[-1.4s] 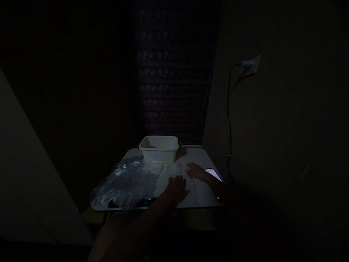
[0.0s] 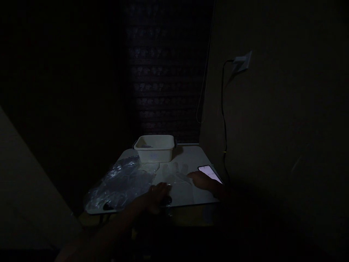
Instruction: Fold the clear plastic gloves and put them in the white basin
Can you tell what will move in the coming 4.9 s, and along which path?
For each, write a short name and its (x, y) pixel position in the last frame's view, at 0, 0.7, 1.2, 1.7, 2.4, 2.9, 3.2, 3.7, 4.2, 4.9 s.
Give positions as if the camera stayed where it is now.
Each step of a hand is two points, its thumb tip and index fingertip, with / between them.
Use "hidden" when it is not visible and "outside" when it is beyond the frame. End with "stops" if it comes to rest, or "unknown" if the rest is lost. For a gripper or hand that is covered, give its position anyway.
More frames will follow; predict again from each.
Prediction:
clear plastic glove: (178, 185) (179, 180) (180, 176) (179, 181) (181, 180) (180, 181) (180, 182) (179, 181) (181, 182) (180, 179)
left hand: (162, 212)/(170, 186) (167, 179)/(168, 185) (170, 168)/(170, 169) (167, 177)/(163, 172) (185, 186)/(181, 177) (180, 188)/(173, 178) (180, 186)/(176, 176) (173, 182)/(166, 174) (177, 188)/(179, 180) (178, 190)/(179, 191)
right hand: (194, 181)/(186, 180) (195, 182)/(186, 180) (191, 180)/(191, 179) (192, 180)/(192, 180) (188, 184)/(184, 175) (186, 186)/(185, 177) (185, 183)/(182, 174) (185, 184)/(185, 174) (185, 181)/(185, 174) (190, 176)/(187, 169)

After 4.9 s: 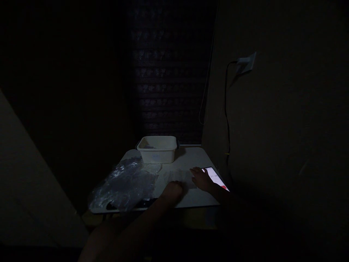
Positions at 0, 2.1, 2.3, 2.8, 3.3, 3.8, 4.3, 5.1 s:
clear plastic glove: (183, 180) (180, 182) (181, 188) (179, 189) (179, 188) (177, 189) (178, 187) (181, 189)
left hand: (181, 191)/(181, 192) (169, 178)/(169, 175) (169, 180)/(170, 174) (178, 196)/(176, 185) (179, 195)/(172, 184) (176, 194)/(171, 183) (176, 194)/(171, 184) (184, 208)/(176, 198)
right hand: (193, 178)/(189, 170) (191, 176)/(187, 172) (193, 176)/(188, 173) (177, 195)/(174, 185) (185, 189)/(183, 179) (178, 193)/(174, 182) (183, 190)/(180, 180) (188, 183)/(186, 175)

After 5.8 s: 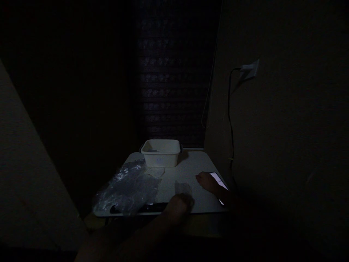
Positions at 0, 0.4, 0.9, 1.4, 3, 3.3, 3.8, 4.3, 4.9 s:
clear plastic glove: (184, 191) (183, 185) (183, 180) (181, 180) (182, 190) (181, 192) (181, 195) (182, 189) (179, 188)
left hand: (189, 207)/(189, 207) (185, 198)/(186, 199) (176, 177)/(177, 181) (176, 180)/(175, 181) (173, 187)/(175, 180) (187, 204)/(181, 186) (189, 207)/(182, 188) (180, 196)/(177, 183) (171, 185)/(172, 180)
right hand: (196, 176)/(197, 185) (188, 181)/(188, 187) (187, 178)/(187, 177) (184, 181)/(182, 180) unknown

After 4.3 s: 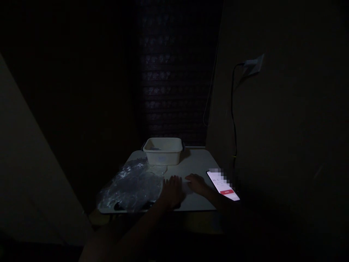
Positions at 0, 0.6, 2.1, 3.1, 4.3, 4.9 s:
clear plastic glove: (184, 187) (182, 186) (188, 164) (170, 159) hidden hidden
left hand: (183, 194)/(179, 180) (174, 182)/(174, 178) (155, 157)/(158, 150) (151, 169)/(155, 166) (151, 176)/(155, 174) (148, 180)/(151, 176)
right hand: (188, 184)/(184, 180) (184, 178)/(182, 179) (191, 161)/(189, 162) (170, 153)/(167, 152) (178, 175)/(177, 178) (166, 195)/(167, 193)

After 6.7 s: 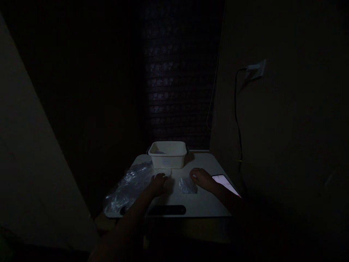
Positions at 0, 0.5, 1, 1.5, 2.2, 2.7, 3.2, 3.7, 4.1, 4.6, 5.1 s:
clear plastic glove: (187, 185) (188, 180) (185, 178) (183, 174) (185, 177) (186, 171) (185, 178) (183, 180) (184, 175) (190, 176) (191, 162)
left hand: (167, 191)/(169, 180) (183, 172)/(183, 172) (179, 168)/(181, 169) (172, 164)/(171, 160) (178, 169)/(177, 170) (179, 170)/(179, 173) (177, 169)/(176, 171) (174, 168)/(173, 170) (171, 167)/(170, 171) (177, 167)/(177, 168) (177, 167)/(177, 166)
right hand: (192, 177)/(190, 179) (194, 172)/(193, 171) (186, 177)/(182, 171) (191, 169)/(190, 168) (195, 164)/(194, 165) (193, 165)/(192, 165) (197, 161)/(195, 163) (193, 165)/(191, 165) (200, 163)/(198, 163) (203, 164)/(204, 166) (211, 172)/(212, 172)

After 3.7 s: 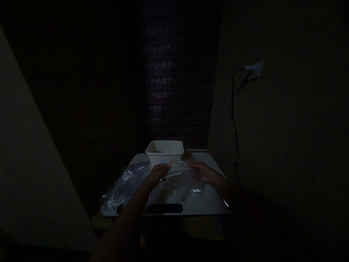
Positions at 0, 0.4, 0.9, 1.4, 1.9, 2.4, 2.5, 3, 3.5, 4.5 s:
clear plastic glove: (181, 178) (181, 173) (187, 174) (188, 161) (187, 186) (190, 187) (190, 188) (191, 187) (190, 188) (188, 188)
left hand: (171, 167)/(170, 169) (169, 166)/(168, 170) (175, 166)/(174, 167) (174, 166)/(174, 165) (176, 178)/(173, 193) (185, 200)/(183, 187) (186, 201)/(183, 188) (189, 200)/(187, 188) (190, 207)/(193, 197) (206, 230)/(210, 218)
right hand: (190, 164)/(189, 164) (197, 162)/(196, 162) (200, 163)/(201, 165) (208, 171)/(209, 171) (211, 191)/(203, 193) (205, 192)/(205, 193) (213, 185)/(209, 184) (221, 177)/(217, 178) (211, 184)/(208, 184) (198, 182)/(192, 176)

